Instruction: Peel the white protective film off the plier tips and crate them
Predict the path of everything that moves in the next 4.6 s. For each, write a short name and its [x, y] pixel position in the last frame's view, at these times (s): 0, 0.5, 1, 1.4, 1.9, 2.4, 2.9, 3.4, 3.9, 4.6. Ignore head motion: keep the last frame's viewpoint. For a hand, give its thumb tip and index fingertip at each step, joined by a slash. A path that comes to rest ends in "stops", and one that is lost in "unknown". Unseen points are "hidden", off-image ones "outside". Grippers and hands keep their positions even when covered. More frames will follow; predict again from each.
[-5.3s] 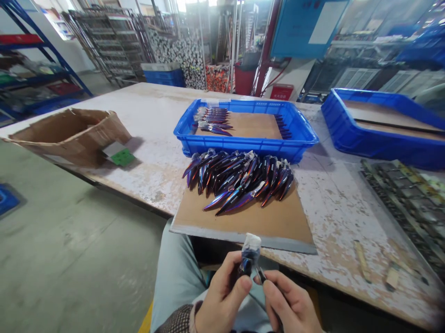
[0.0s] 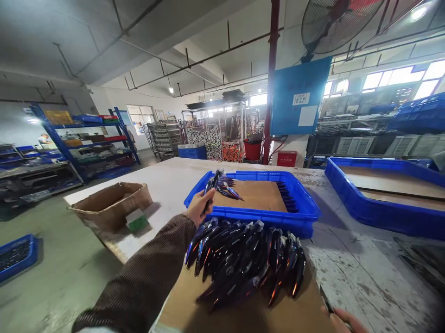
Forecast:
iridescent lure-shaped piece with white tip: [212, 190] outside outside outside outside outside outside [297, 316] [280, 307] [280, 307]
iridescent lure-shaped piece with white tip: [207, 191] outside outside outside outside outside outside outside outside outside
left hand: [216, 188]/[217, 195] outside outside outside outside outside outside [292, 326]/[304, 313] outside outside

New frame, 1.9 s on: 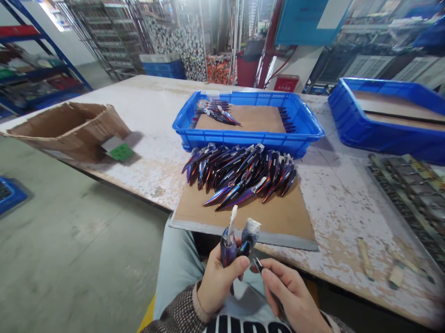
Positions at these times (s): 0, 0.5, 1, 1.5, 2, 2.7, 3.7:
small metal craft knife: [261, 269] [271, 268] [316, 245] [334, 255] [295, 249] [274, 256] [283, 265]
iridescent lure-shaped piece with white tip: [246, 245] [251, 261] [239, 245] [282, 205] [274, 201] stops
iridescent lure-shaped piece with white tip: [228, 247] [232, 260] [227, 243] [251, 231] [272, 220] [260, 235] [260, 256]
left hand: [248, 259]/[242, 244] [250, 279]/[245, 260] [241, 260]/[239, 247] [277, 211]/[286, 203] [274, 228]/[273, 226] [260, 248]/[263, 234] [259, 271]/[260, 248]
right hand: [262, 269]/[250, 277] [271, 270]/[258, 272] [325, 249]/[308, 247] [334, 247]/[319, 243] [298, 249]/[282, 249] [277, 259]/[263, 263] [285, 269]/[271, 271]

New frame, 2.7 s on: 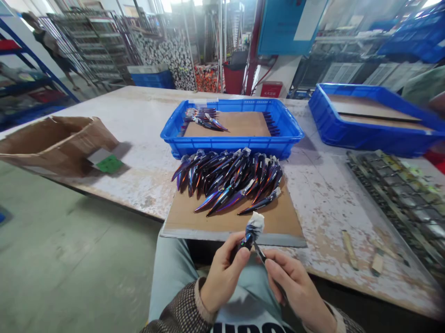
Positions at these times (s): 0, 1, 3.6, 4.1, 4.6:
small metal craft knife: [263, 256] [272, 264] hidden hidden hidden
iridescent lure-shaped piece with white tip: [249, 237] [249, 258] hidden hidden [264, 208]
iridescent lure-shaped piece with white tip: hidden hidden hidden [222, 112] [256, 228]
iridescent lure-shaped piece with white tip: hidden hidden hidden [219, 118] [251, 235]
left hand: [248, 249]/[252, 236] [248, 272]/[249, 250] [205, 120]/[202, 116] [216, 125]/[217, 111] [248, 252]/[249, 213]
right hand: [265, 259]/[254, 264] [273, 268]/[261, 272] unknown

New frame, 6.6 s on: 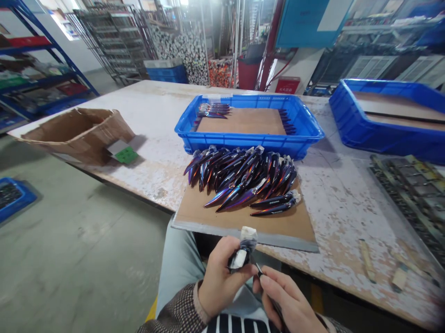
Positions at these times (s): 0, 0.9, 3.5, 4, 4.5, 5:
small metal craft knife: [261, 275] [267, 270] hidden hidden [233, 267] [230, 271]
iridescent lure-shaped piece with white tip: [245, 248] [248, 264] hidden hidden [268, 218] [268, 218]
iridescent lure-shaped piece with white tip: [236, 262] [235, 280] hidden hidden [213, 247] [212, 250]
left hand: [254, 267]/[249, 256] [250, 290]/[251, 281] unknown

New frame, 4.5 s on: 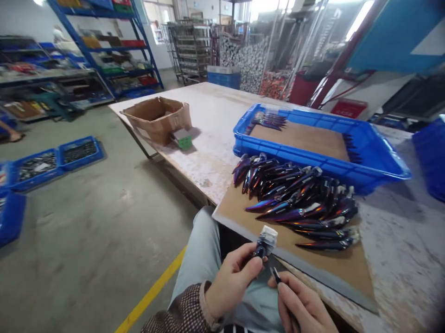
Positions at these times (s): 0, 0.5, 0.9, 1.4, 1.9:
small metal craft knife: [277, 277] [272, 279] [275, 287] [282, 286] [294, 292]
iridescent lure-shaped piece with white tip: [262, 248] [262, 251] [263, 259] [266, 269] [266, 280]
left hand: [264, 262]/[269, 250] [265, 264]/[269, 250] [263, 274]/[266, 257] [267, 288]/[272, 269] [260, 299]/[269, 276]
right hand: [279, 280]/[268, 292] [276, 283]/[262, 294] [276, 287]/[265, 303] [284, 290]/[270, 299] [296, 294]/[284, 312]

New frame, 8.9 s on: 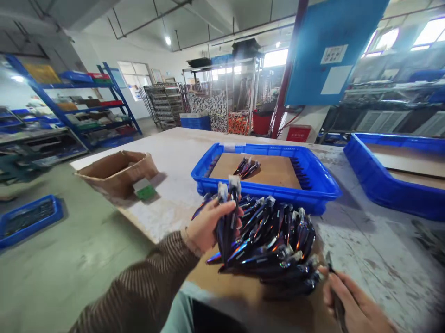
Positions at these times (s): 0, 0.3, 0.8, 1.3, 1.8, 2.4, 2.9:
small metal craft knife: [334, 285] outside outside outside outside outside outside
pair of iridescent pieces with white tips: [228, 220] [223, 314] outside outside outside outside [192, 297]
left hand: [238, 203]/[236, 205] [239, 316]/[235, 296] outside outside outside outside [199, 311]/[206, 291]
right hand: [326, 278]/[317, 278] outside outside outside outside outside outside

